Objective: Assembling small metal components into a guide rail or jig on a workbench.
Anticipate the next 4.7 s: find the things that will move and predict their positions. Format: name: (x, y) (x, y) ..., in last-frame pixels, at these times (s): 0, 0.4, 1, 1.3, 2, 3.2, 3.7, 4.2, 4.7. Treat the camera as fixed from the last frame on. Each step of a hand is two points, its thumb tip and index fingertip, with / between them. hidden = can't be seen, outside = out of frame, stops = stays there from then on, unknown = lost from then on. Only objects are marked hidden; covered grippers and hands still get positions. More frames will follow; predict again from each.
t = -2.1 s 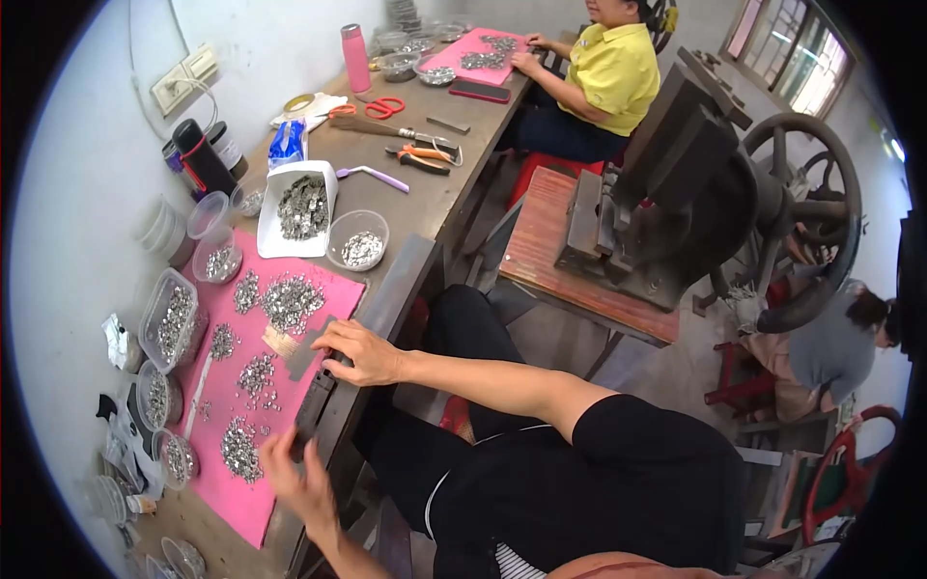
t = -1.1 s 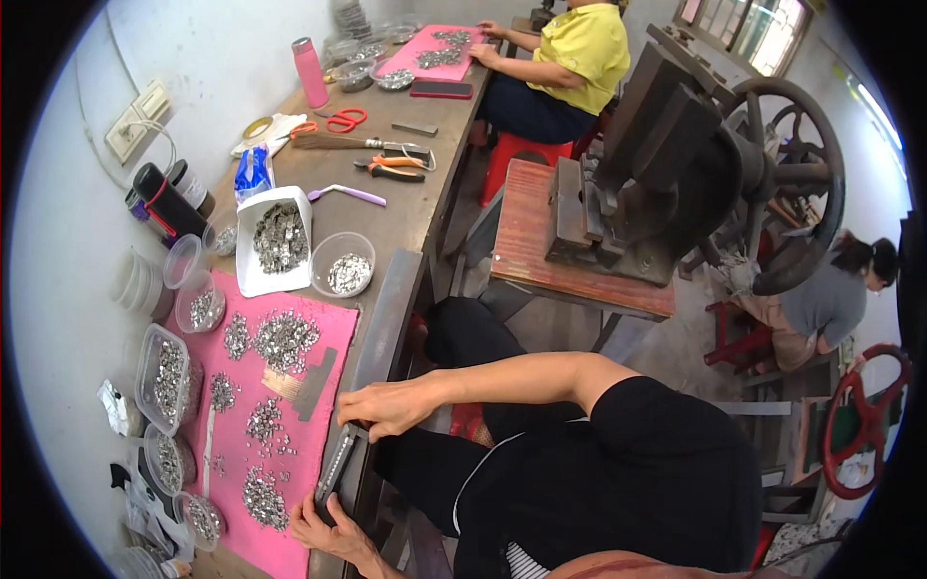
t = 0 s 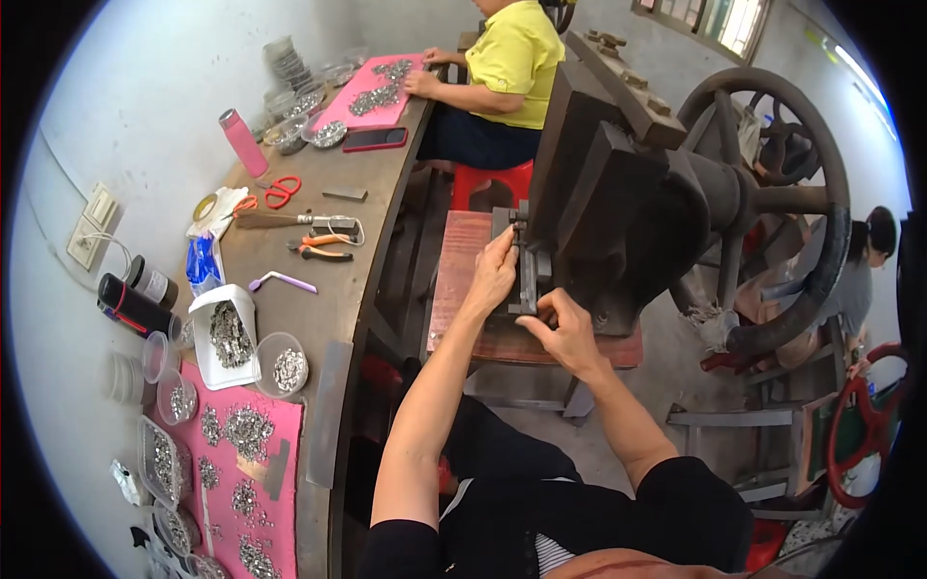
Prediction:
dark steel assembly jig: (527, 275) (524, 282) (535, 268) (530, 266) (531, 262) (348, 477) (312, 500) (303, 520) (305, 520)
large black press handwheel: (760, 206) (754, 205) (762, 209) (767, 213) (759, 210) (729, 320) stops
left hand: (508, 250)/(511, 226) (535, 330)/(503, 262) (544, 312)/(520, 256) (552, 308)/(529, 254) (501, 240)/(497, 207) (342, 511)/(321, 509) (310, 532)/(292, 527) (307, 564)/(289, 561) (330, 566)/(307, 559)
right hand: (519, 324)/(542, 311) (788, 324)/(799, 314) (819, 172)/(819, 195) (816, 140)/(814, 155) (824, 148)/(833, 120) (350, 468)/(318, 465) (319, 503)/(287, 494) stops

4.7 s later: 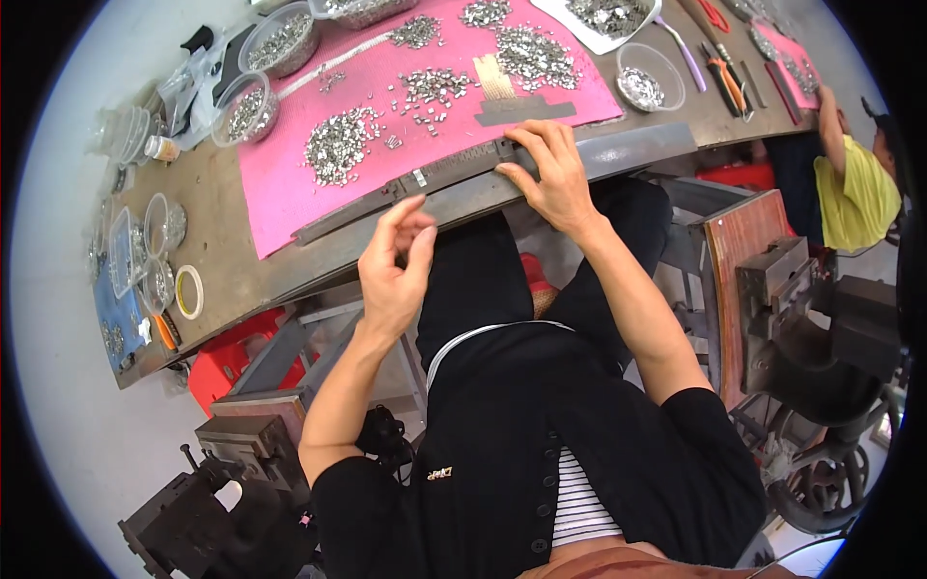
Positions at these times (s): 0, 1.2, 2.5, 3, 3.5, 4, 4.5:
left hand: (427, 229)/(416, 196) (516, 85)/(517, 76) (489, 113)/(489, 105) (476, 120)/(475, 114) (470, 162)/(467, 152) (475, 157)/(467, 142) (459, 169)/(458, 158)
right hand: (503, 167)/(511, 133) (556, 92)/(544, 81) (562, 97)/(559, 91) (543, 109)/(545, 104) (492, 157)/(491, 149) (558, 83)/(554, 77) (551, 91)/(552, 87)

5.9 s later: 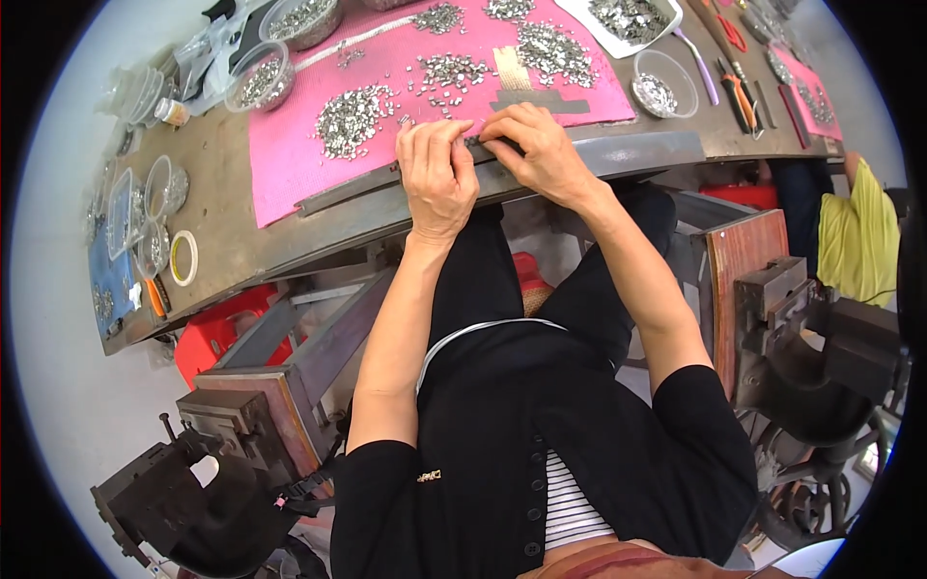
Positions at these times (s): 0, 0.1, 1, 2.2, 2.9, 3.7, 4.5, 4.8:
left hand: (456, 137)/(463, 122) (466, 134)/(468, 121) (478, 136)/(477, 122) (370, 150)/(367, 145) (374, 159)/(368, 152) (441, 159)/(436, 149) (394, 116)/(387, 109) (386, 125)/(379, 118)
right hand: (494, 143)/(490, 134) (502, 139)/(496, 130) (502, 134)/(501, 120) (422, 99)/(419, 95) (419, 104)/(418, 98) (459, 151)/(458, 143) (443, 107)/(441, 101) (405, 91)/(413, 84)

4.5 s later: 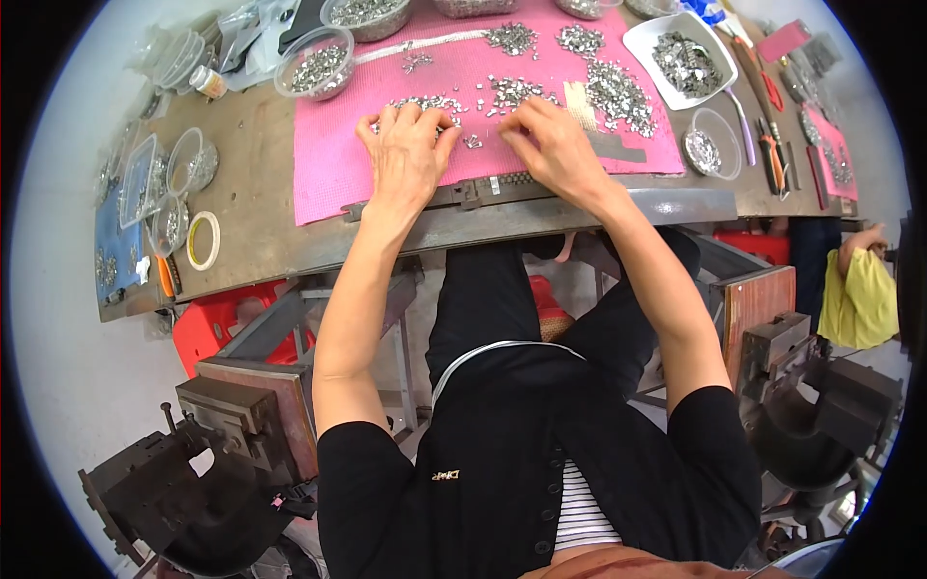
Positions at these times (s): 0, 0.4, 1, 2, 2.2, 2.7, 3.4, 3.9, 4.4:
left hand: (454, 132)/(448, 123) (445, 140)/(439, 131) (439, 142)/(430, 138) (442, 155)/(440, 149) (446, 151)/(441, 145) (515, 184)/(514, 177) (513, 185)/(511, 176) (445, 144)/(443, 139) (448, 139)/(443, 134)
right hand: (508, 133)/(507, 127) (466, 107)/(475, 102) (528, 185)/(529, 177) (462, 127)/(462, 123) (466, 122)/(470, 114) (476, 125)/(473, 119) (534, 179)/(541, 170) (522, 148)/(523, 141) (470, 97)/(473, 94)

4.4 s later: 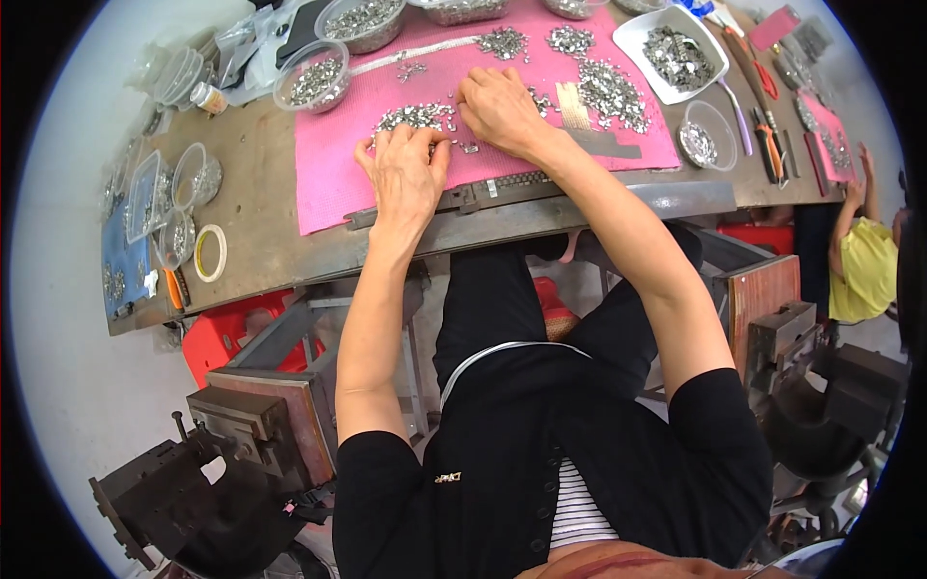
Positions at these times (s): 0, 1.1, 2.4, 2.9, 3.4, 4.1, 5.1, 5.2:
left hand: (444, 144)/(438, 140) (510, 180)/(513, 170) (518, 222)/(518, 216) (520, 228)/(518, 221) (514, 233)/(515, 225) (453, 155)/(450, 150) (505, 173)/(502, 167) (519, 181)/(517, 174)
right hand: (464, 102)/(466, 99) (541, 183)/(541, 175) (689, 128)/(689, 120) (621, 154)/(624, 146) stops

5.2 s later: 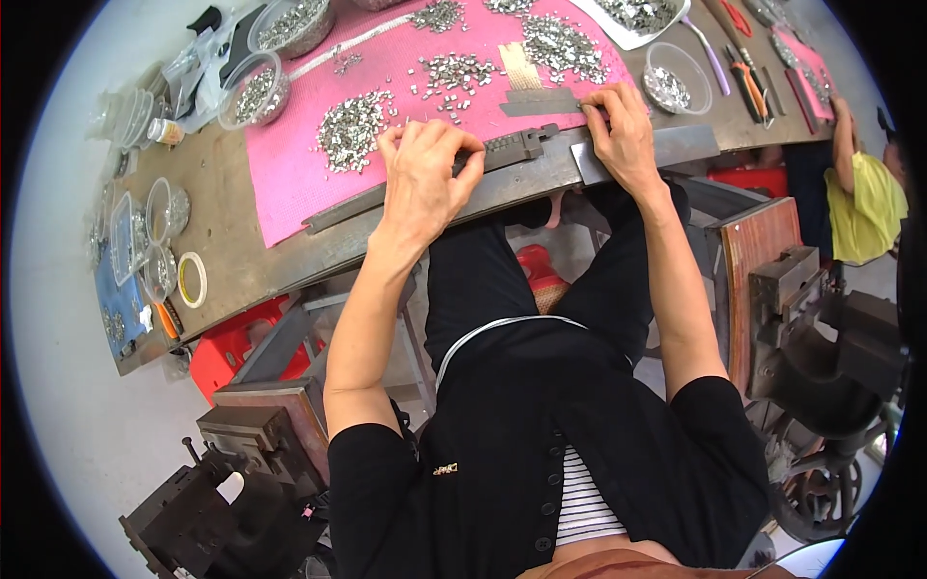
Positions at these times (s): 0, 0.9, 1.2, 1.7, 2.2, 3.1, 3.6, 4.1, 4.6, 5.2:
dark steel assembly jig: (492, 153) (492, 153) (479, 158) (479, 168) (477, 159) stops
left hand: (474, 155)/(471, 149) (464, 155)/(461, 146) (430, 184)/(408, 159) (435, 201)/(412, 193) (432, 181)/(409, 159) (440, 157)/(442, 135) (437, 125)/(434, 117) (427, 117)/(422, 110) (435, 113)/(433, 103) (448, 149)/(446, 141)
right hand: (588, 107)/(590, 99) (523, 146)/(520, 135) (541, 154)/(540, 128) (548, 166)/(549, 142) (553, 149)/(539, 124) (506, 113)/(494, 104) (483, 111)/(491, 103) (475, 100)/(479, 94) (464, 96)/(467, 88) (485, 133)/(482, 120)

